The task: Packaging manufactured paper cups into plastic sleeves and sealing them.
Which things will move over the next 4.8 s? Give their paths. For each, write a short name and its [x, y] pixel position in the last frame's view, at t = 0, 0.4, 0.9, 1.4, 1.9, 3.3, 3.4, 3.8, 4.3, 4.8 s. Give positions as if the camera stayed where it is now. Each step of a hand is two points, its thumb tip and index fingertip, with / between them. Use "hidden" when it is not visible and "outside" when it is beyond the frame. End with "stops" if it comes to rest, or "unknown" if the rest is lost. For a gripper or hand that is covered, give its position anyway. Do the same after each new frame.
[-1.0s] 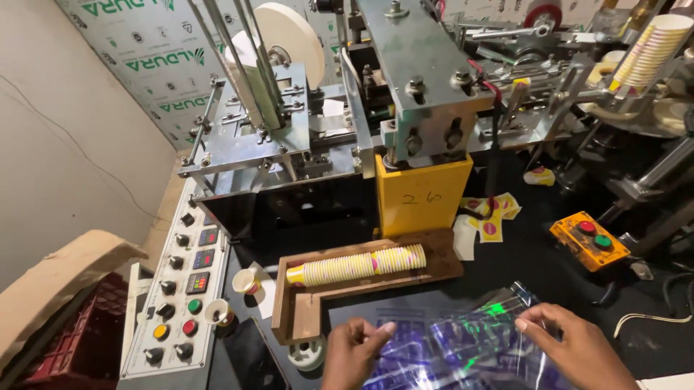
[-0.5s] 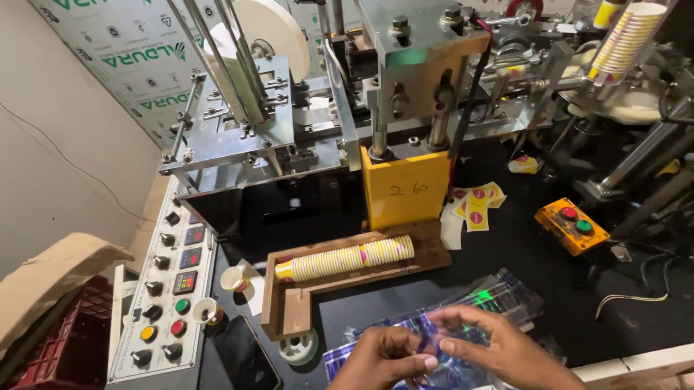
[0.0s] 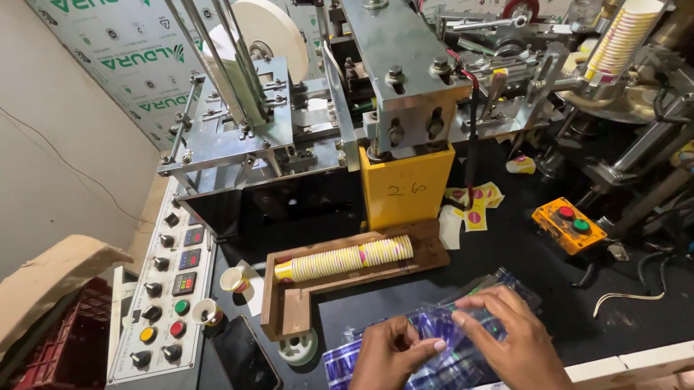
clear plastic sleeve with blue print: [447, 344] [450, 345] [445, 339] [437, 340] [419, 327] [420, 322] [416, 308] [395, 334] [415, 311] [388, 306]
left hand: [440, 344]/[416, 354] [452, 346]/[421, 350] [437, 325]/[432, 307] [427, 322]/[426, 317] [407, 300]/[403, 303] [410, 298]/[409, 297] [384, 290]/[386, 296] [344, 333]/[344, 333] [401, 293]/[392, 295] [346, 271]/[341, 274]
right hand: [461, 320]/[463, 307] [461, 325]/[463, 325] [459, 324]/[466, 320] [446, 323]/[453, 325] [423, 333]/[430, 330] [429, 310]/[429, 314] [411, 332]/[417, 334] [424, 254]/[424, 246] [411, 261]/[406, 259] [408, 255]/[408, 254]

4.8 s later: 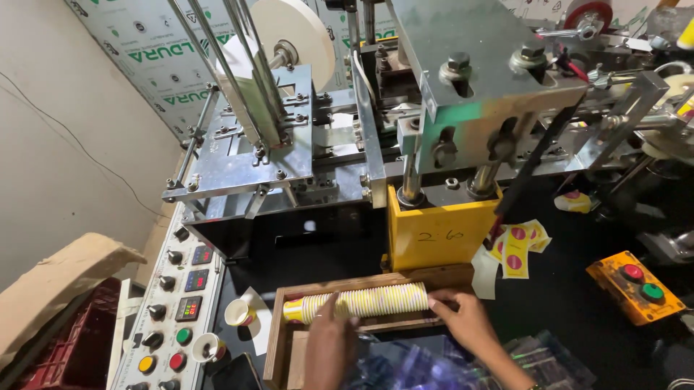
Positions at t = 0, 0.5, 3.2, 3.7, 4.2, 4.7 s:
clear plastic sleeve with blue print: [403, 368] [414, 361] hidden outside outside outside
stack of yellow paper cups: [357, 303] [351, 306] hidden hidden outside outside
left hand: [357, 319]/[352, 321] [390, 331]/[381, 339] unknown

